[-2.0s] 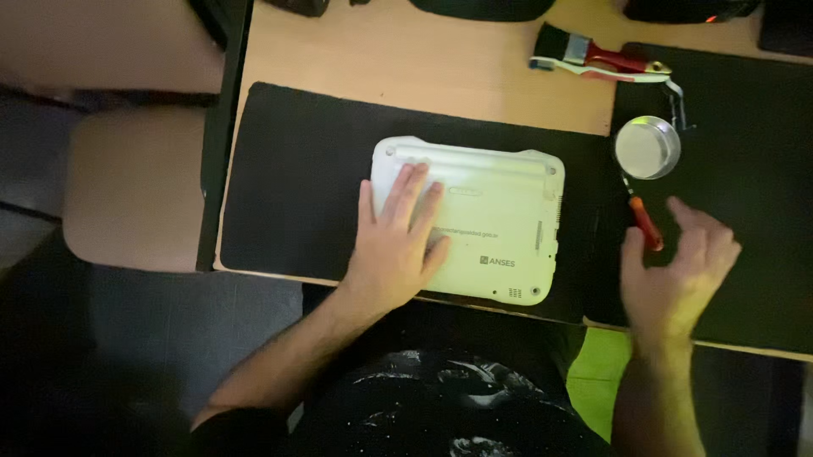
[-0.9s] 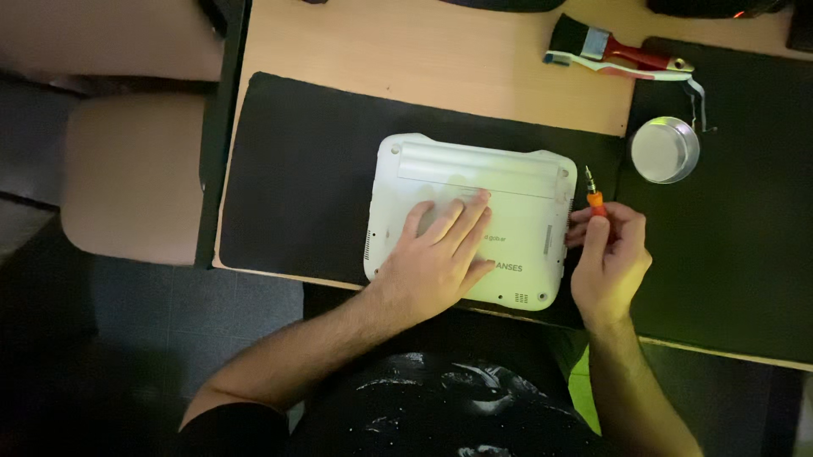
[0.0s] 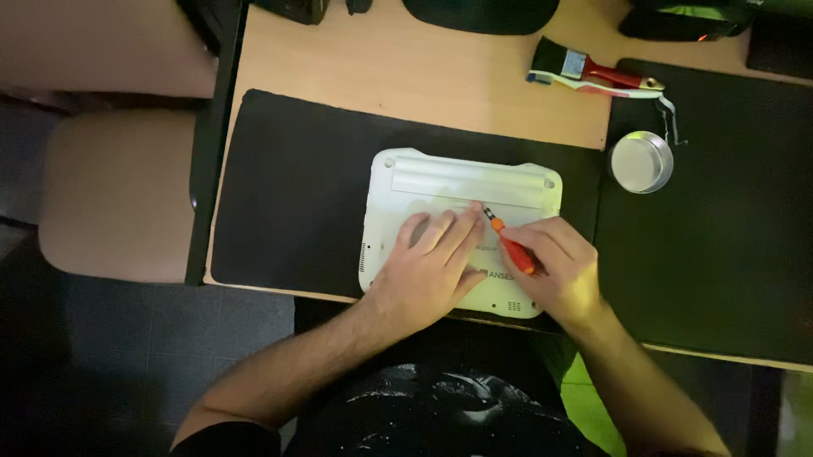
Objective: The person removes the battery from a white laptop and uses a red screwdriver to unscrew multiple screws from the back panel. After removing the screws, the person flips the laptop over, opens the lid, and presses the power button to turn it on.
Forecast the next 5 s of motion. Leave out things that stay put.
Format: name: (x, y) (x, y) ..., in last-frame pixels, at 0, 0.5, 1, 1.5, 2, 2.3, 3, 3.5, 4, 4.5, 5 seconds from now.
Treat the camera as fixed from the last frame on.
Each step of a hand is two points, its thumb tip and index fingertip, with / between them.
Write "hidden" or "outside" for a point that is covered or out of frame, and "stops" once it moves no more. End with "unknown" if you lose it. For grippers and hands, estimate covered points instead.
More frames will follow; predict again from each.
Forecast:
red screwdriver: (511, 244) (502, 253) (501, 244) (502, 245) (604, 211) (584, 230) (577, 234) (573, 236) (576, 222) (551, 186) (447, 175)
white laptop battery with black label: (467, 182) (467, 182) (467, 177) (465, 180) (388, 111) (296, 123) (314, 67) (314, 57) (317, 47) (307, 53) (307, 53)
left hand: (487, 270)/(483, 221) (484, 271)/(480, 224) (480, 270)/(479, 226) (460, 181)/(456, 174) (367, 131)/(370, 126) (306, 152)/(283, 115) (316, 91)/(315, 43) (314, 81)/(307, 42) (307, 66)/(312, 44) (424, 144)/(429, 151) (430, 159)/(437, 157)
right hand: (502, 240)/(502, 234) (484, 251)/(492, 237) (481, 242)/(487, 236) (488, 241)/(486, 239) (582, 238)/(614, 198) (580, 254)/(588, 224) (579, 256)/(583, 224) (578, 256)/(581, 226) (575, 239)/(584, 206) (530, 203)/(545, 165) (436, 181)/(443, 160)

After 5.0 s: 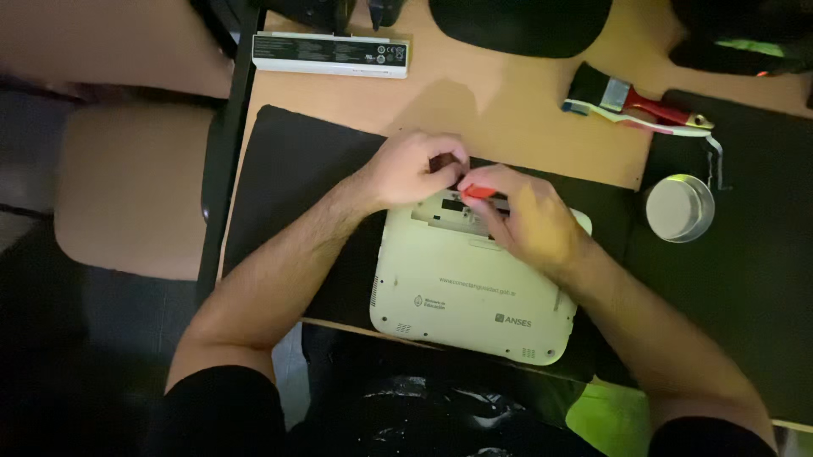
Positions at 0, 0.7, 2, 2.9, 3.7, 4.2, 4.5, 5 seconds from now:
red screwdriver: (476, 192) (468, 197) (482, 195) (486, 205) (481, 198) (484, 189) (491, 191) (578, 199)
left hand: (458, 165)/(466, 164) (455, 179)/(457, 175) (454, 173)/(457, 171) (454, 171)/(459, 172) (453, 174)/(457, 171) (454, 170)/(457, 165) (455, 171)/(458, 169) (459, 190)/(462, 188)
right hand: (465, 197)/(474, 178) (469, 214)/(468, 196) (495, 195)/(468, 191) (487, 213)/(484, 197) (493, 202)/(464, 190) (509, 191)/(469, 174) (520, 191)/(478, 177) (654, 195)/(595, 180)

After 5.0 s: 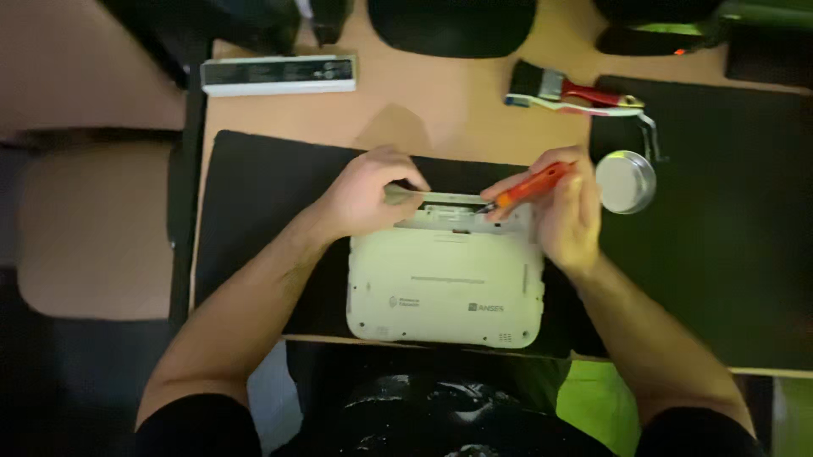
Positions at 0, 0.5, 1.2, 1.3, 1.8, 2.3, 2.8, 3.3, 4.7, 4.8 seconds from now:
red screwdriver: (525, 190) (687, 157) (702, 138) (696, 138) (655, 143) (559, 186) (525, 209) stops
small round metal tin: (625, 182) (625, 182) (623, 180) (618, 179) (586, 180) stops
right hand: (588, 179)/(539, 171) (642, 160)/(647, 160) (684, 143)/(677, 154) (674, 146)/(668, 154) (635, 151)/(622, 156) (527, 203)/(578, 155) (505, 214)/(520, 209) (504, 206)/(518, 203) (537, 211)/(524, 205) (543, 207)/(522, 197)

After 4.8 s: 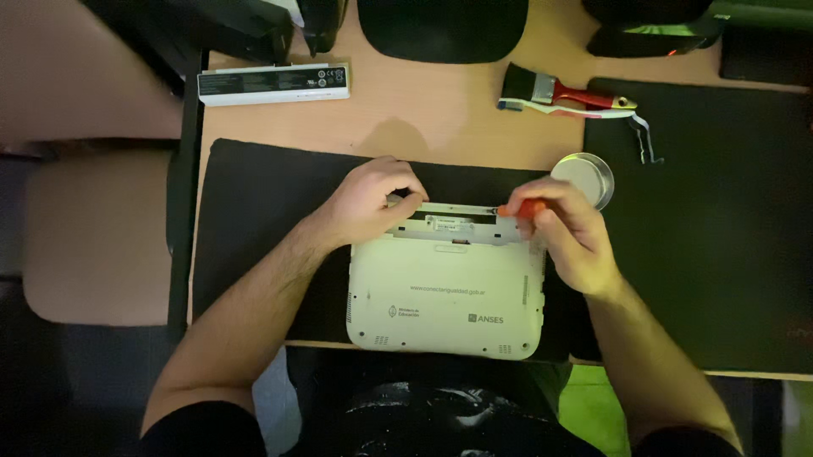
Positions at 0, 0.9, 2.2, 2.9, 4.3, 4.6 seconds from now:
red screwdriver: (521, 209) (521, 216) (524, 219) (641, 175) (491, 216) (481, 215)
right hand: (539, 209)/(518, 200) (524, 223)/(531, 215) (507, 224)/(509, 214) (615, 171)/(640, 163) (466, 209)/(485, 198) (462, 209)/(478, 202)

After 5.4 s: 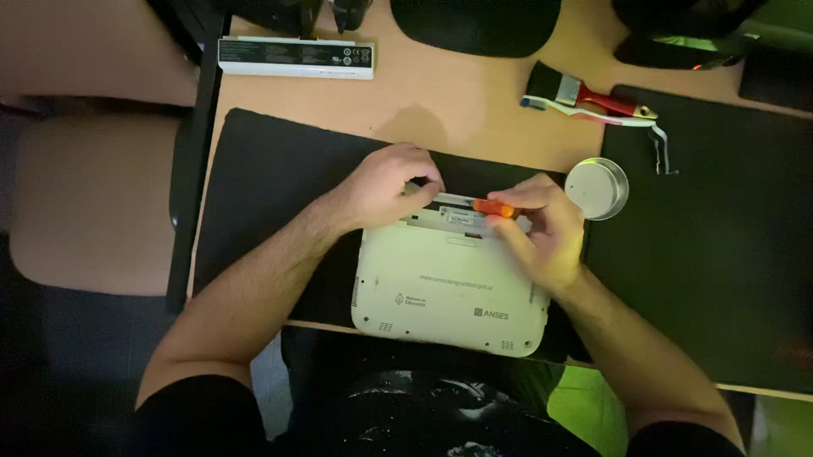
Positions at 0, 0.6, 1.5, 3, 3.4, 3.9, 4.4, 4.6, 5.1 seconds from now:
red screwdriver: (489, 207) (499, 204) (502, 210) (501, 211) (504, 206) (506, 206) (508, 211) (514, 212) (656, 175)
right hand: (493, 215)/(503, 193) (524, 203)/(514, 196) (506, 220)/(510, 205) (501, 223)/(492, 207) (513, 209)/(493, 198) (514, 211)/(492, 200) (515, 216)/(493, 204) (523, 217)/(500, 205) (609, 174)/(657, 156)

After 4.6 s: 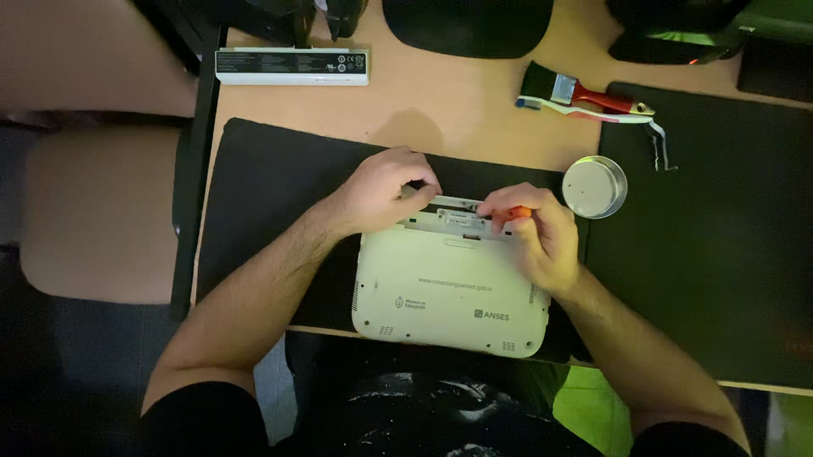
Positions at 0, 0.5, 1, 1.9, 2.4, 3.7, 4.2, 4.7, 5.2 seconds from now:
red screwdriver: (509, 213) (652, 172) (660, 153) (575, 210) (570, 211) (561, 217) stops
right hand: (518, 218)/(496, 206) (605, 172)/(653, 153) (618, 160)/(637, 154) (546, 220)/(568, 206) (543, 224)/(562, 207) (585, 202)/(564, 216) (595, 201)/(560, 217) (583, 216)/(586, 206) (579, 218)/(566, 219)

